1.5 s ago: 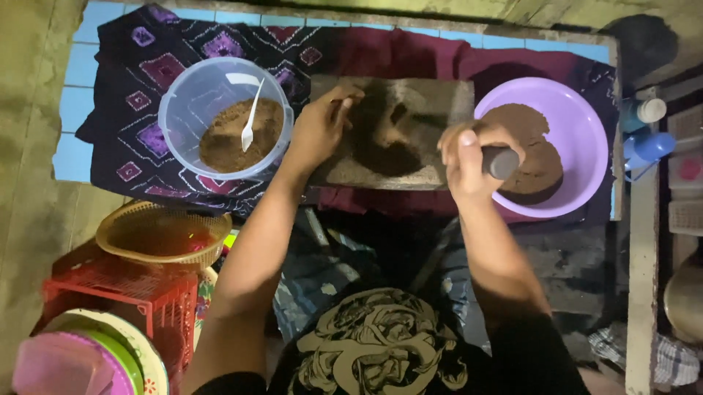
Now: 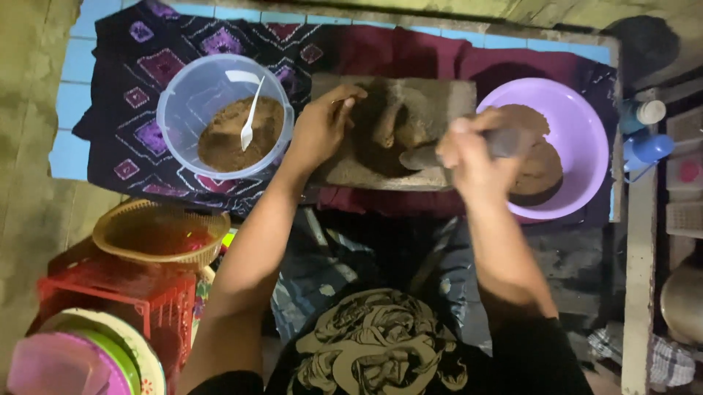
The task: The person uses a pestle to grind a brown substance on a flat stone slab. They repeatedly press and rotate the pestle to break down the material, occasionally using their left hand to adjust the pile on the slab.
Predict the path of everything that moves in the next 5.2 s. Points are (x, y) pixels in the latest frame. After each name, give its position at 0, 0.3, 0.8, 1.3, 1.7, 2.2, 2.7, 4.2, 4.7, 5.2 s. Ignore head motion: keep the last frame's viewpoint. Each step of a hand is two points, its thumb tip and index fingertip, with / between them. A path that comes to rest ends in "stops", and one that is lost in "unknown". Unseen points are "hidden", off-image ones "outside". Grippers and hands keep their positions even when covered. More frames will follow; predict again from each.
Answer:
dark stone pestle: (456, 150) (443, 156) (426, 134) (440, 139) (446, 158) (456, 149) (436, 146) (435, 164) (441, 156) (453, 152)
right hand: (455, 123)/(468, 135) (453, 133)/(466, 145) (418, 110)/(425, 127) (445, 117)/(456, 142) (453, 144)/(466, 147) (447, 133)/(455, 148) (432, 130)/(441, 155) (439, 152)/(449, 163) (453, 146)/(459, 160) (477, 136)/(486, 146)

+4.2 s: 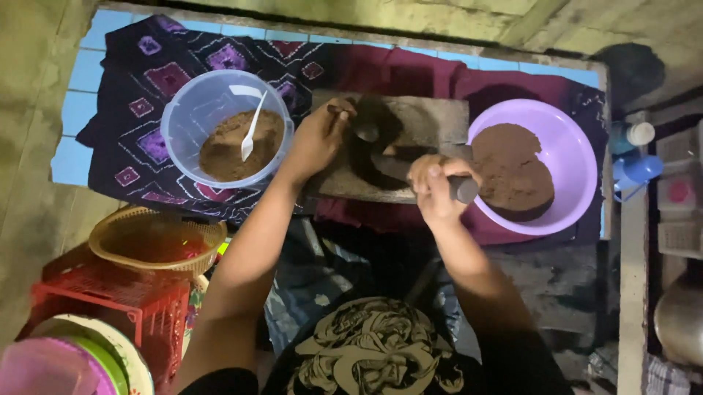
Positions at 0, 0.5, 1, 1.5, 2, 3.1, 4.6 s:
dark stone pestle: (428, 179) (434, 170) (445, 167) (415, 145) (423, 153) (455, 144) (450, 151)
left hand: (345, 108)/(350, 115) (344, 109)/(351, 114) (344, 109)/(353, 110) (344, 108)/(351, 117) (346, 113)/(351, 118) (377, 137)/(376, 139) (359, 132)/(366, 131)
right hand: (432, 167)/(441, 178) (445, 161)/(450, 175) (468, 153)/(476, 162) (402, 115)/(412, 138) (425, 132)/(436, 145) (463, 112)/(464, 136) (451, 123)/(453, 145)

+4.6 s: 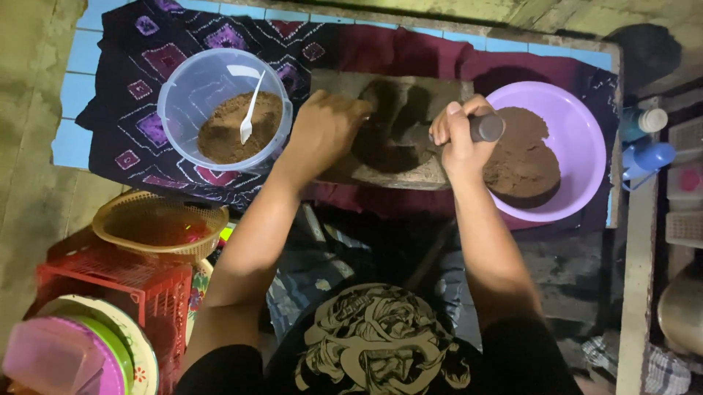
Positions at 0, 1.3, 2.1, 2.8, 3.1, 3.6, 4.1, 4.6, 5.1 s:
dark stone pestle: (453, 133) (442, 128) (426, 77) (428, 80) (432, 80) (437, 105) (479, 124) (453, 121) (451, 141)
left hand: (359, 114)/(366, 113) (373, 137)/(385, 132) (369, 147)/(388, 144) (361, 130)/(377, 126) (381, 144)/(403, 140) (377, 106)/(398, 88) (368, 109)/(370, 114) (366, 134)/(378, 129) (359, 110)/(363, 109)
right hand: (454, 104)/(455, 127) (446, 91)/(450, 120) (423, 15)/(438, 31) (428, 24)/(442, 48) (430, 26)/(444, 45) (454, 60)/(457, 81) (524, 98)/(521, 108) (483, 88)/(479, 107) (469, 115)/(476, 116)

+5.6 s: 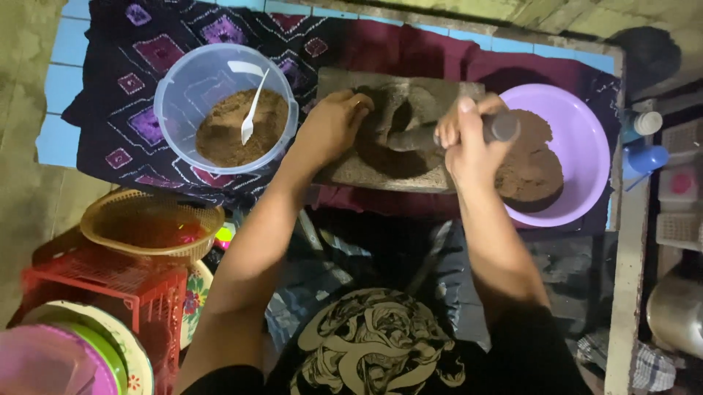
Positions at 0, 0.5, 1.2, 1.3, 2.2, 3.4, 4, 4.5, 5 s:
dark stone pestle: (453, 134) (459, 144) (441, 118) (437, 123) (432, 137) (455, 79) (434, 103) (428, 111) (466, 93)
right hand: (465, 102)/(470, 118) (477, 114)/(478, 134) (452, 71)/(458, 99) (443, 84)/(448, 107) (419, 109)/(429, 119) (474, 13)/(484, 38) (433, 61)/(432, 94) (423, 67)/(439, 95) (467, 60)/(472, 92)

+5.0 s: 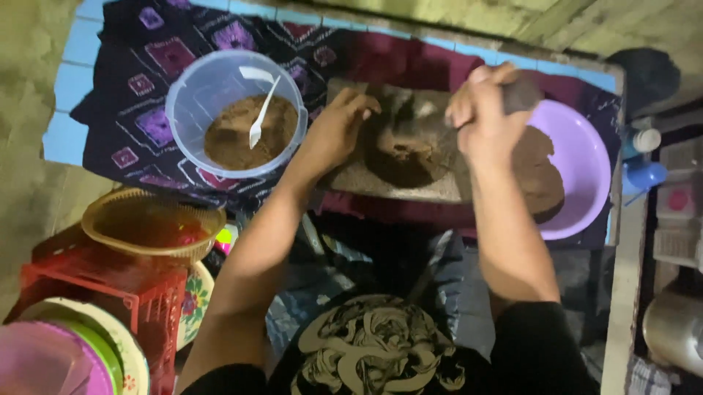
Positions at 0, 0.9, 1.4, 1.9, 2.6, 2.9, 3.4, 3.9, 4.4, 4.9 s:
dark stone pestle: (475, 108) (456, 110) (455, 138) (479, 138) (467, 137) (454, 127) (448, 139) (458, 174) (439, 154) (461, 148)
right hand: (477, 76)/(480, 106) (462, 76)/(462, 105) (454, 105)/(466, 115) (494, 102)/(500, 121) (485, 97)/(497, 106) (467, 87)/(478, 97) (469, 103)/(475, 120) (453, 156)/(463, 188) (432, 130)/(440, 149) (484, 117)/(491, 122)

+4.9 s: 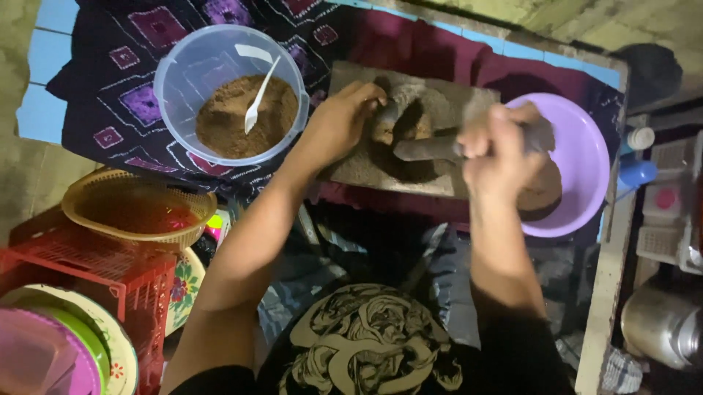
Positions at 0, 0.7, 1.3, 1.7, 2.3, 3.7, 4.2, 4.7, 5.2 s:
dark stone pestle: (472, 145) (465, 153) (497, 132) (479, 111) (480, 120) stops
left hand: (372, 102)/(384, 100) (375, 105)/(384, 104) (376, 104)/(385, 102) (393, 113)/(402, 105) (414, 112)/(414, 107) (407, 149)/(409, 141) (412, 127)/(407, 127) (402, 137)/(414, 132) (393, 102)/(407, 89)
right hand: (499, 113)/(506, 118) (469, 126)/(480, 139) (519, 97)/(530, 109) (483, 62)/(492, 79) (489, 71)/(498, 84) (485, 77)/(495, 87) (485, 79)/(495, 92) stops

